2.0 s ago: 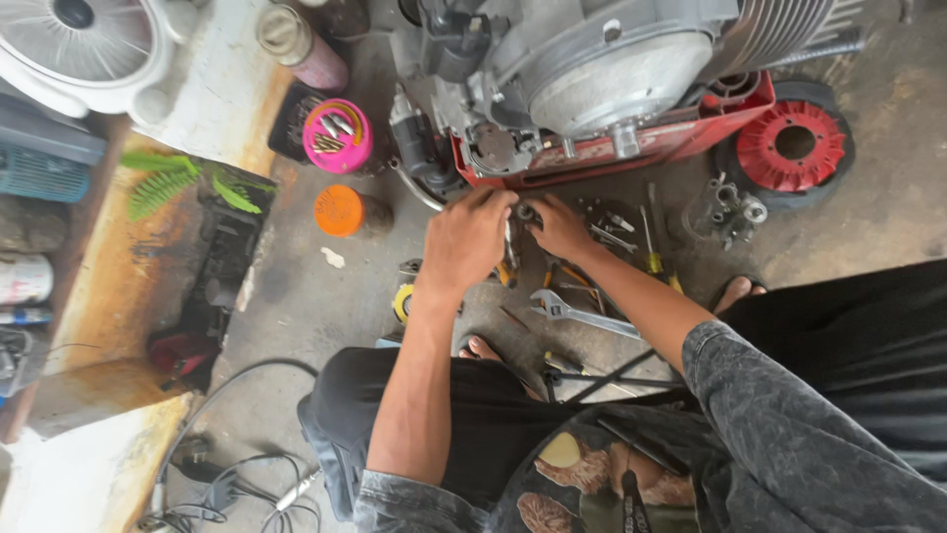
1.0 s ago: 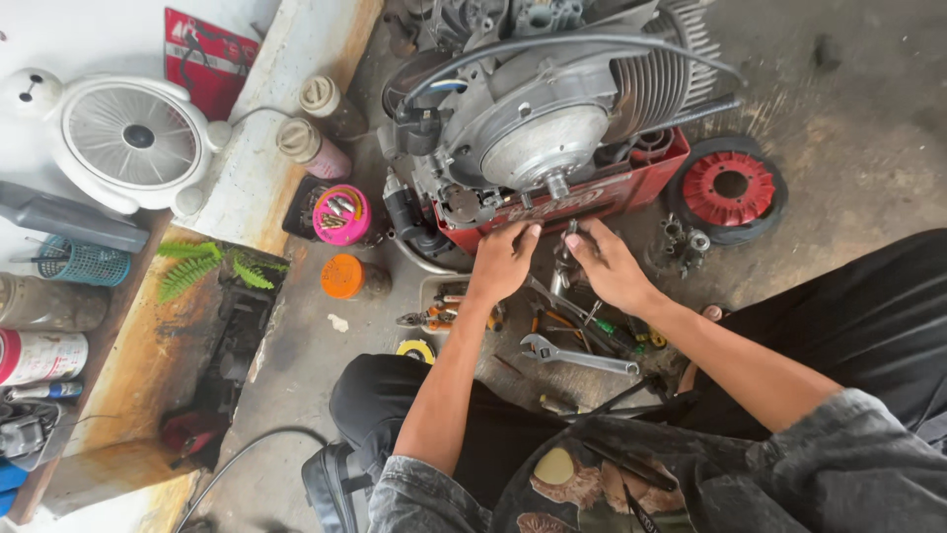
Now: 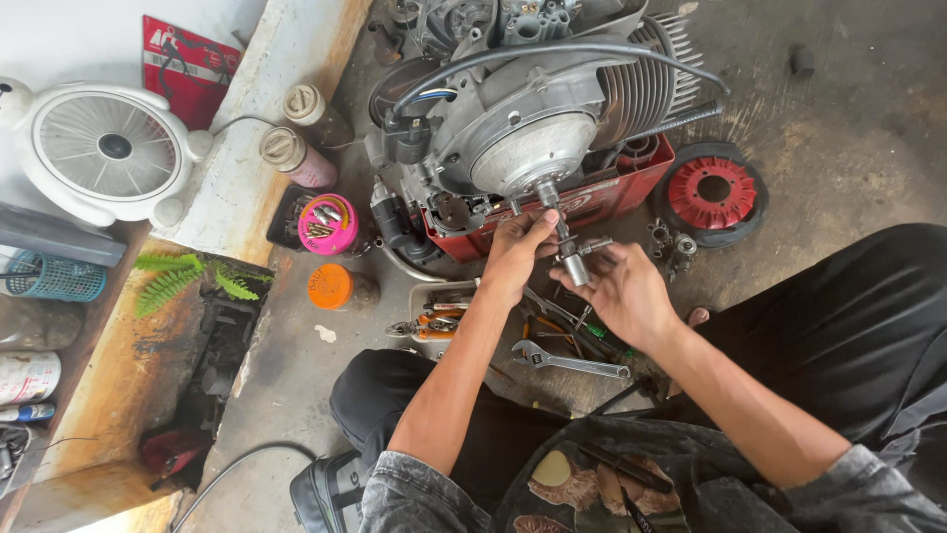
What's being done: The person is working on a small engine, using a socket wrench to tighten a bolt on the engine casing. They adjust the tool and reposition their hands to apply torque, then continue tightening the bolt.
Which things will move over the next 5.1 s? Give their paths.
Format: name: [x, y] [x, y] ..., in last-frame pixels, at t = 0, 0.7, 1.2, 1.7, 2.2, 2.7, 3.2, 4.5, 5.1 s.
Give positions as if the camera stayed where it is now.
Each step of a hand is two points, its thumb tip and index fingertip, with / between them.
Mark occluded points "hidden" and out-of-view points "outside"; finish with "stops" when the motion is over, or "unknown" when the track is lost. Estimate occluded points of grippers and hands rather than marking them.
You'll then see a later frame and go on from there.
left hand: [557, 212]/[560, 222] [569, 217]/[573, 218] [559, 219]/[566, 218] [543, 194]/[559, 200] [496, 184]/[546, 196] [464, 177]/[516, 194] stops
right hand: [609, 243]/[580, 244] [571, 276]/[574, 268] [570, 279]/[572, 274] [586, 271]/[566, 280] [600, 268]/[568, 276] [587, 269]/[566, 281] [590, 268]/[564, 285] [595, 263]/[560, 283] [597, 263]/[561, 286]

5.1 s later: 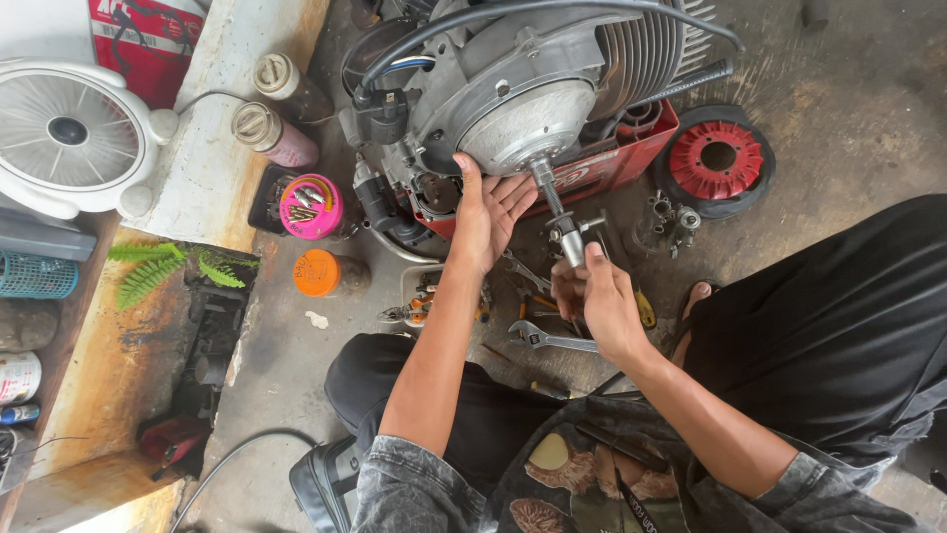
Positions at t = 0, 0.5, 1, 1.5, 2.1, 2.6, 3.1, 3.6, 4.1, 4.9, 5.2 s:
right hand: [597, 248]/[558, 273] [586, 248]/[559, 264] [579, 247]/[563, 255] [594, 250]/[563, 260] [590, 244]/[566, 248] [594, 240]/[555, 265] [570, 244]/[566, 250] [596, 241]/[564, 255] [571, 249]/[580, 247] [570, 250]/[562, 255] [569, 241]/[562, 254]

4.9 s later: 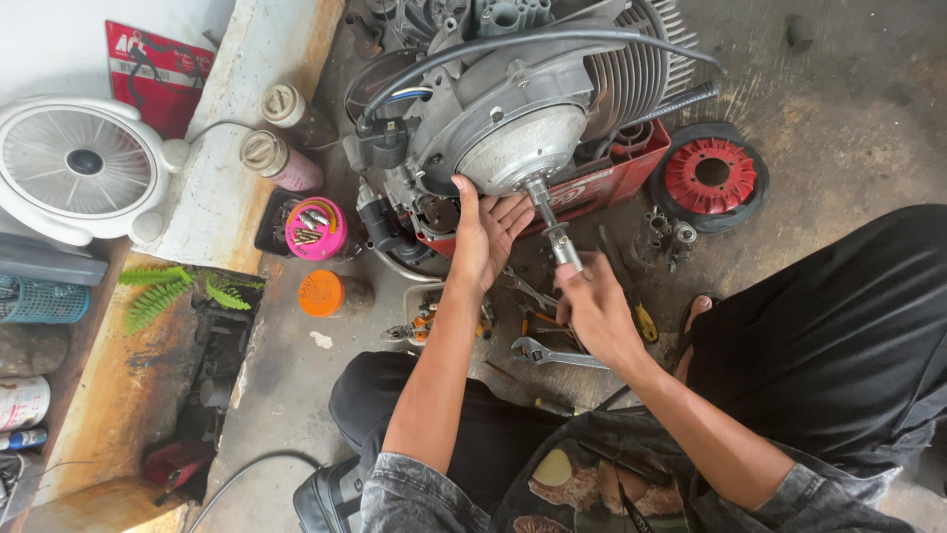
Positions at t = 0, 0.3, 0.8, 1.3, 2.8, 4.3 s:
right hand: [566, 267]/[559, 272] [565, 259]/[559, 271] [590, 256]/[557, 272] [588, 256]/[551, 282] [581, 257]/[561, 267] [581, 252]/[550, 267]

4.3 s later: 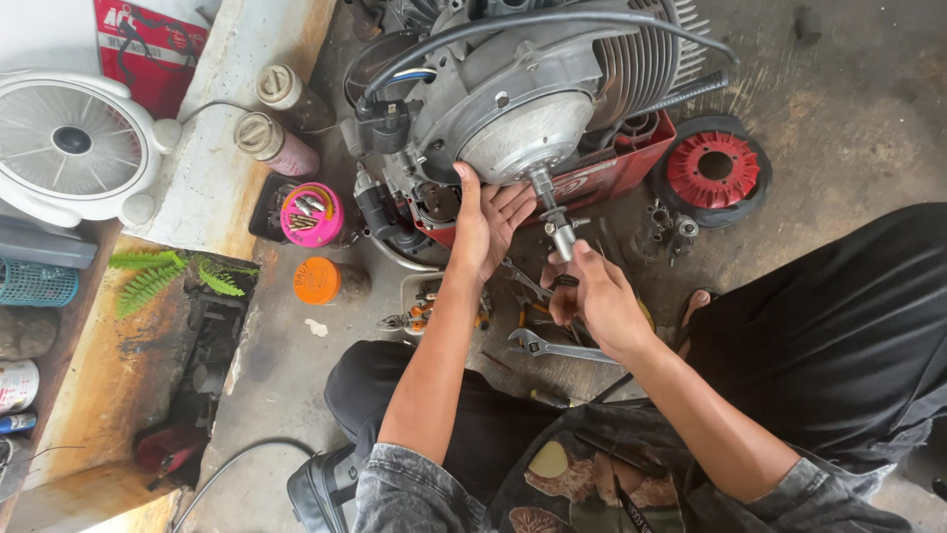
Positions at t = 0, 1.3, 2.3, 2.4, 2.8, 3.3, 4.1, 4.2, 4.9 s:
right hand: [583, 245]/[551, 259] [542, 245]/[578, 222] [556, 219]/[537, 238] [569, 218]/[531, 235] [569, 224]/[574, 221] [587, 209]/[570, 218] [529, 258]/[586, 211] [533, 253]/[579, 222] [532, 250]/[573, 220]

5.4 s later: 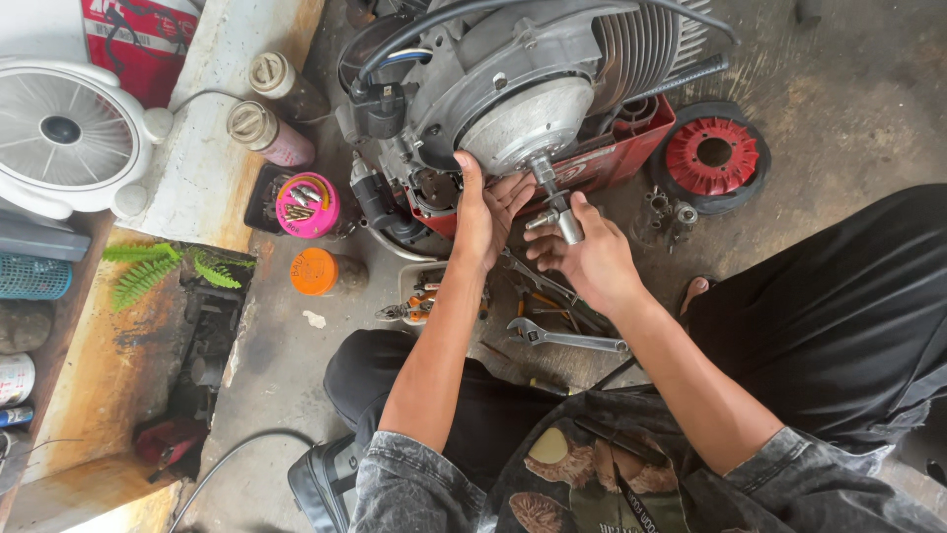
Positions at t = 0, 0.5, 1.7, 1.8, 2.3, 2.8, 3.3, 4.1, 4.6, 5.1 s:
metal T-handle socket tool: [562, 210] [559, 213] [552, 196] [552, 194] [550, 193] [555, 197] [556, 206] stops
left hand: [452, 153]/[502, 163] [453, 153]/[499, 166] [447, 143]/[502, 143] [446, 145]/[502, 143] [447, 143]/[500, 141] [452, 150]/[507, 147] [457, 153]/[538, 154] [462, 152]/[509, 138] [464, 156]/[513, 143] [461, 145]/[503, 151]
right hand: [577, 195]/[540, 221] [517, 241]/[570, 199] [559, 207]/[551, 170] [561, 205]/[550, 169] [564, 202]/[552, 167] [554, 210]/[552, 179] [570, 199]/[557, 185] [543, 226]/[563, 211] [564, 209]/[538, 216] [547, 215]/[553, 196]

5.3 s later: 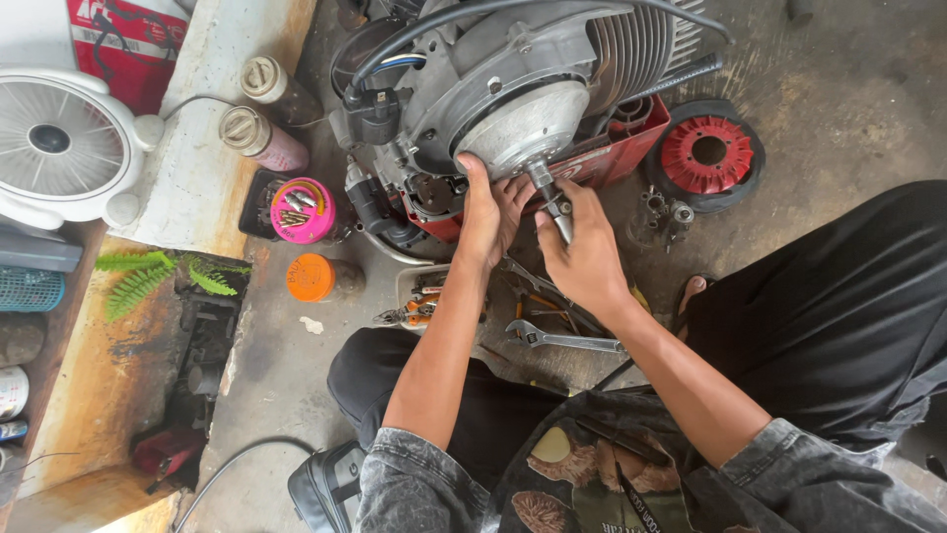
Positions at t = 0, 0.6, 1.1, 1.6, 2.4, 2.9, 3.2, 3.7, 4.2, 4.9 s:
left hand: [459, 153]/[501, 147] [457, 153]/[503, 146] [460, 152]/[501, 153] [463, 143]/[507, 143] [457, 146]/[509, 141] [456, 148]/[510, 141] [459, 143]/[506, 144] [461, 164]/[506, 160] [467, 150]/[534, 147] [460, 149]/[528, 144]
right hand: [544, 216]/[557, 182] [550, 224]/[557, 228] [562, 224]/[555, 228] [557, 239]/[555, 234] [551, 238]/[565, 225] [553, 240]/[565, 227] [550, 239]/[562, 224] [557, 239]/[568, 225] [560, 227]/[562, 235] [570, 224]/[551, 235]

